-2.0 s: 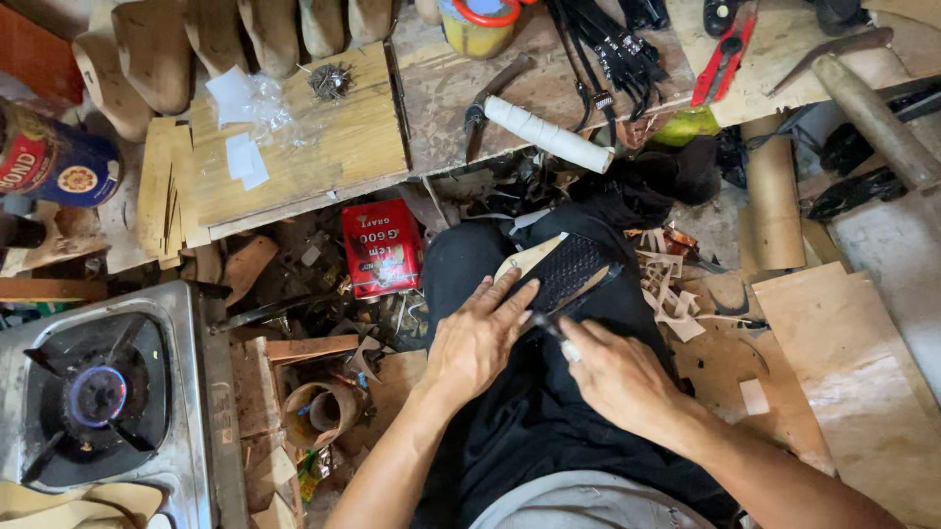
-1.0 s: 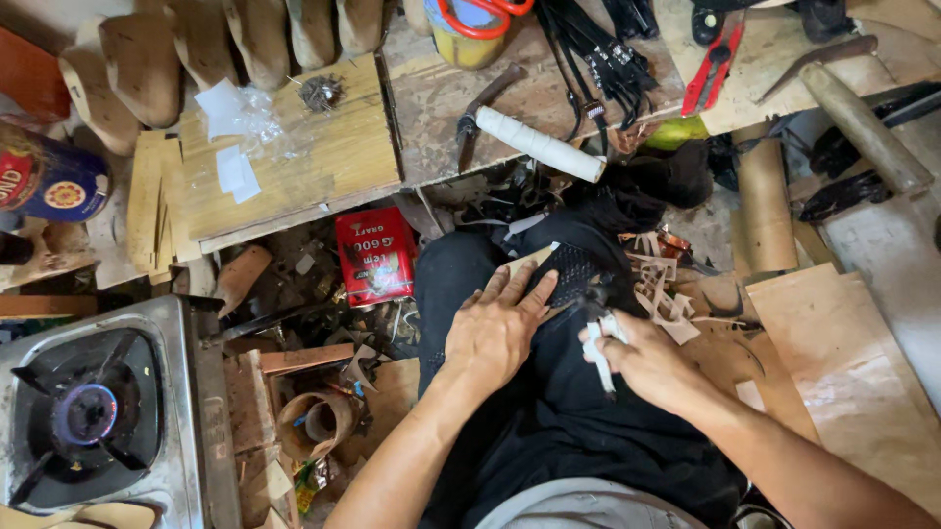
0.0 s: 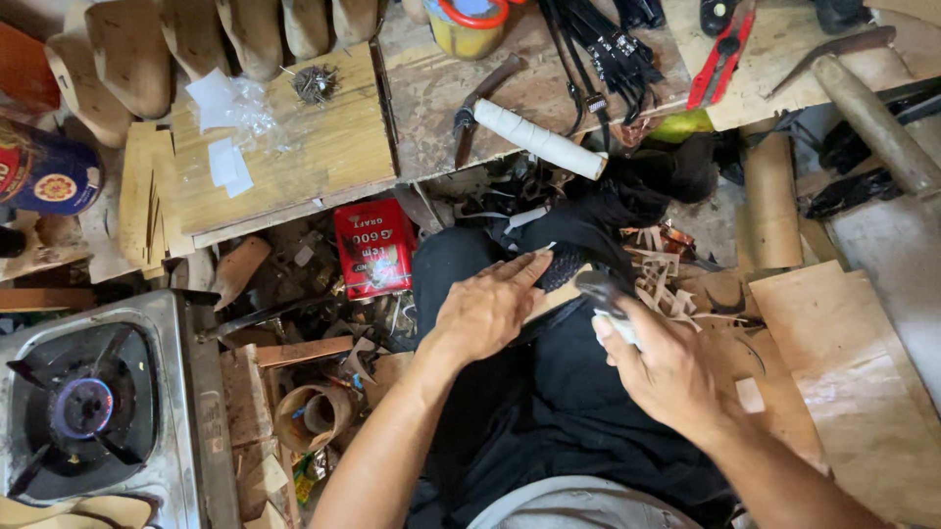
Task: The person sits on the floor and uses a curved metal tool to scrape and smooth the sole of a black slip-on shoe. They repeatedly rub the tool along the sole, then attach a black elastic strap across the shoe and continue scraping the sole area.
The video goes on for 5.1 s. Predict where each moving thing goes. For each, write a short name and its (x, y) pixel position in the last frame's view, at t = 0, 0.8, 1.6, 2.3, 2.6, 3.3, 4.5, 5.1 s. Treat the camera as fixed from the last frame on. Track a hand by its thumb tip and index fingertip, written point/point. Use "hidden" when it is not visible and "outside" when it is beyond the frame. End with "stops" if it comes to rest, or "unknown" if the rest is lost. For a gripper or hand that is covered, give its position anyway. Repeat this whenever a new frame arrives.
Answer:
black mesh shoe with tan sole: (547, 285) (523, 285) (594, 247) (521, 292) (528, 292) (534, 288) (541, 282) (543, 277)
pincers with white-wrapped handles: (612, 312) (553, 321) (602, 363) (535, 362) (542, 358) (539, 353) (592, 323) (603, 303)
left hand: (536, 296)/(544, 253) (495, 337)/(482, 272) (593, 257)/(604, 218) (481, 350)/(486, 308) (488, 352)/(496, 311) (512, 320)/(512, 275) (526, 303)/(528, 252) (527, 294)/(526, 243)
right hand: (603, 324)/(606, 301) (556, 337)/(567, 336) (590, 372)/(579, 357) (540, 379)/(525, 341) (548, 379)/(540, 334) (547, 372)/(547, 347) (585, 339)/(587, 310) (586, 309)/(591, 300)

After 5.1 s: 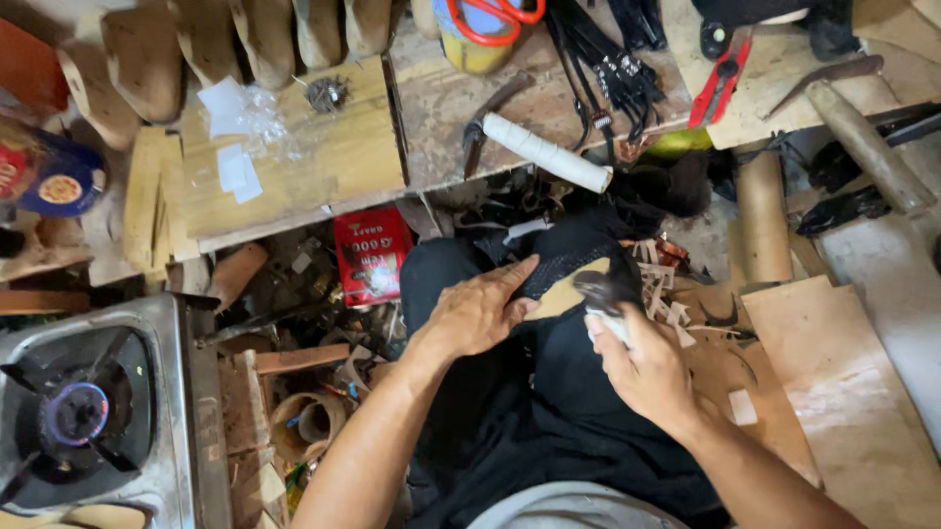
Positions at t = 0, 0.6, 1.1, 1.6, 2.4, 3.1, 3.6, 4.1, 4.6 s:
black mesh shoe with tan sole: (547, 288) (533, 292) (532, 296) (507, 337) (571, 384) (537, 365) (532, 367) (520, 366) (521, 366)
pincers with white-wrapped handles: (606, 314) (593, 297) (594, 364) (641, 316) (624, 371) (652, 351) (467, 120) (367, 46) (555, 299)
left hand: (531, 304)/(530, 254) (482, 328)/(472, 287) (457, 323)/(463, 297) (441, 341)/(455, 314) (579, 348)/(582, 282) (535, 318)/(520, 267) (531, 321)/(514, 271) (525, 324)/(507, 273) (517, 319)/(498, 270)
right hand: (590, 320)/(594, 311) (587, 310)/(600, 309) (559, 357)/(552, 341) (617, 318)/(628, 304) (626, 381)/(600, 371) (650, 370)/(672, 379) (470, 141)/(467, 120) (369, 44)/(362, 30) (556, 303)/(546, 314)

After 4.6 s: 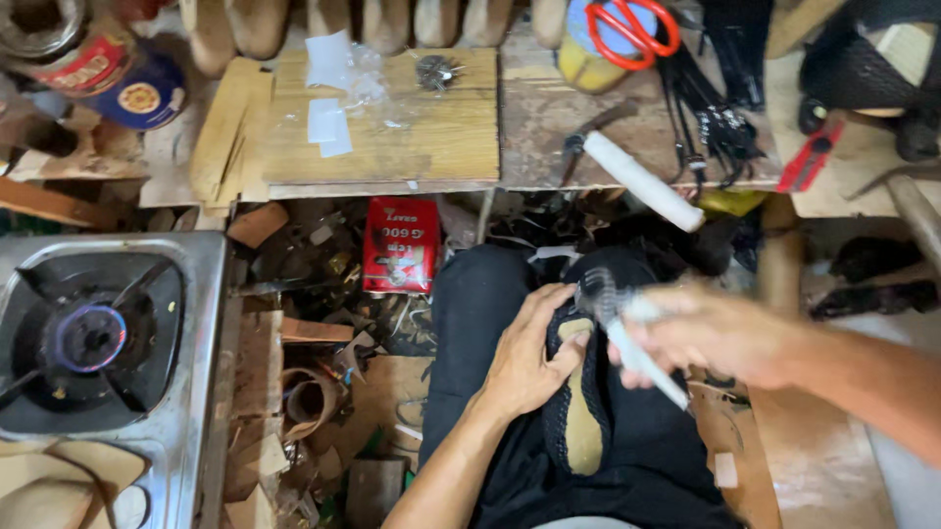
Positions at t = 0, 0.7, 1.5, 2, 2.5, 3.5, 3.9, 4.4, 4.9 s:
black mesh shoe with tan sole: (576, 388) (634, 416) (607, 410) (607, 414) (603, 415) (611, 411) stops
pincers with white-wrapped handles: (626, 329) (722, 386) (650, 381) (653, 391) (622, 373) (656, 358) (650, 362) (680, 380) (648, 376)
left hand: (580, 341)/(571, 288) (657, 384)/(660, 326) (621, 372)/(626, 312) (613, 378)/(630, 328) (606, 377)/(624, 325) (631, 370)/(636, 290) (620, 378)/(637, 302) (636, 371)/(648, 306) (631, 352)/(641, 304)
right hand: (631, 334)/(611, 342) (713, 400)/(726, 418) (643, 389)/(644, 379) (650, 403)/(648, 416) (622, 381)/(635, 379) (694, 385)/(668, 336) (690, 396)/(652, 331) (695, 417)/(672, 347) (653, 405)/(659, 348)

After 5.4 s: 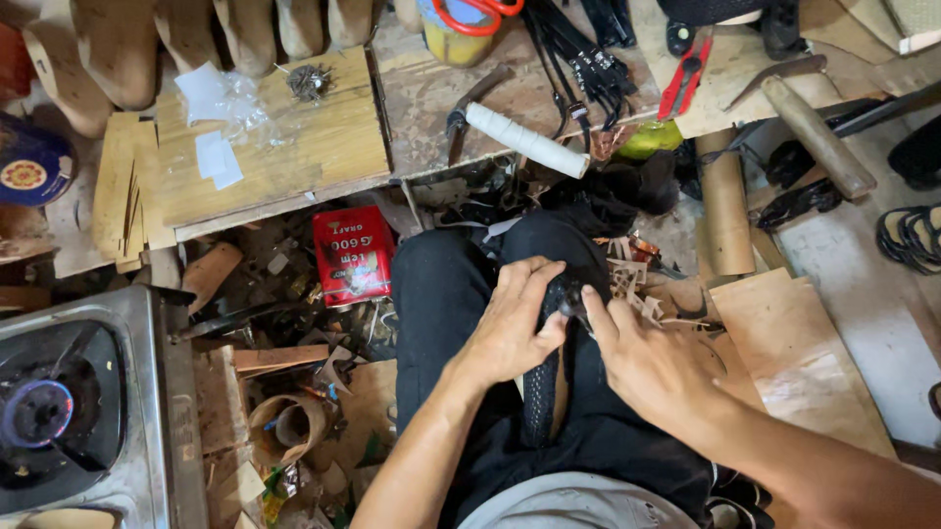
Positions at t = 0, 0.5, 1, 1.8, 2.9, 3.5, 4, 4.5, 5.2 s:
black mesh shoe with tan sole: (544, 367) (546, 369) (545, 365) (542, 371) (532, 358) (528, 358) (524, 357) (518, 360) (463, 317)
pincers with white-wrapped handles: (584, 317) (595, 328) (573, 335) (572, 334) (555, 331) (557, 337) (545, 340) (559, 351) (524, 339)
left hand: (560, 320)/(558, 265) (562, 312)/(559, 268) (544, 309)/(555, 273) (532, 322)/(546, 283) (499, 264)/(523, 273) (494, 265)/(518, 275) (484, 263)/(509, 272) (471, 274)/(495, 280) (449, 332)/(445, 296)
right hand: (621, 349)/(596, 289) (610, 361)/(590, 304) (581, 355)/(584, 305) (568, 346)/(578, 337) (555, 347)/(575, 350) (559, 350)/(575, 349) (546, 355)/(559, 352) (541, 352)/(537, 337) (531, 354)/(509, 361)

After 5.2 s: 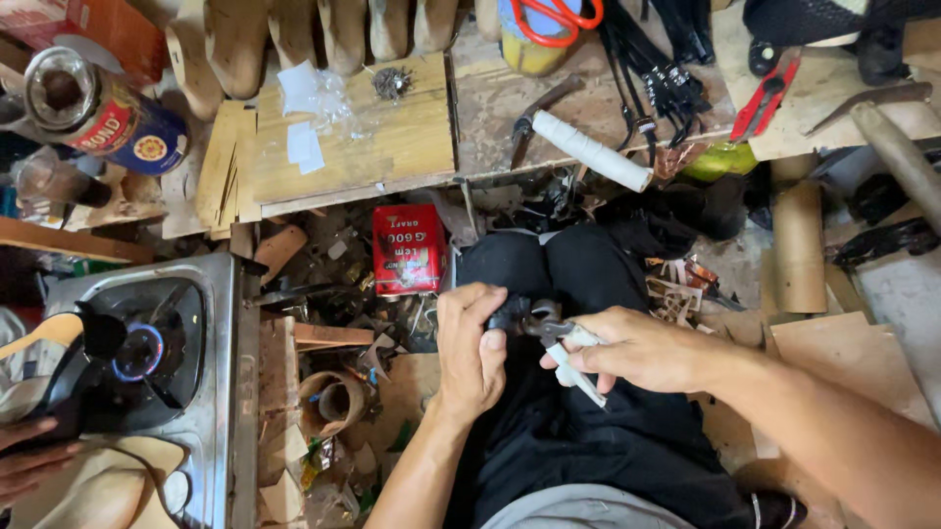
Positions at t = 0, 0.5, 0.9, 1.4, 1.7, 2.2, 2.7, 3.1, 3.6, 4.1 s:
black mesh shoe with tan sole: (515, 316) (507, 323) (524, 333) (508, 320) (516, 321) (527, 325) (521, 333) (523, 333) (515, 321) (568, 289)
pincers with white-wrapped handles: (570, 347) (565, 364) (584, 360) (553, 337) (535, 345) (538, 373) (536, 398) (544, 395) (610, 446) (630, 434)
left hand: (500, 328)/(499, 294) (493, 335)/(491, 298) (516, 364)/(512, 326) (494, 335)/(489, 293) (495, 328)/(492, 293) (504, 341)/(502, 305) (487, 357)/(490, 315) (495, 370)/(497, 326) (449, 333)/(461, 303) (485, 293)/(499, 274)
right hand: (577, 362)/(552, 367) (571, 375)/(547, 362) (579, 373)/(564, 373) (571, 357)/(543, 300) (549, 366)/(527, 313) (547, 386)/(536, 336) (529, 405)/(525, 378) (545, 412)/(556, 426) (614, 454)/(611, 439) (509, 314)/(506, 294)

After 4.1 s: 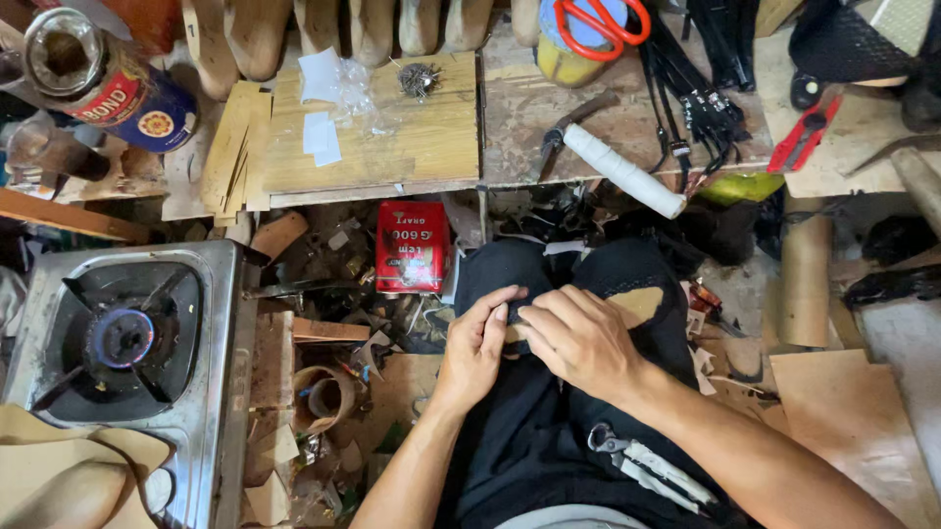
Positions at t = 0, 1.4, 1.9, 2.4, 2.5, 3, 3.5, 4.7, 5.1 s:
hammer with white-wrapped handle: (610, 165) (610, 165) (592, 361) (580, 360) (578, 357) (609, 387) (632, 425) (604, 366) (662, 391)
left hand: (500, 307)/(516, 288) (533, 354)/(517, 305) (536, 352)/(508, 291) (534, 352)/(507, 287) (534, 350)/(506, 287) stops
right hand: (526, 332)/(525, 312) (612, 184)/(619, 140) (591, 394)/(593, 372) (576, 384)/(574, 356) (579, 385)/(580, 346) (597, 403)/(599, 360) (565, 411)/(559, 362) (583, 390)/(585, 356) (617, 397)/(622, 379)

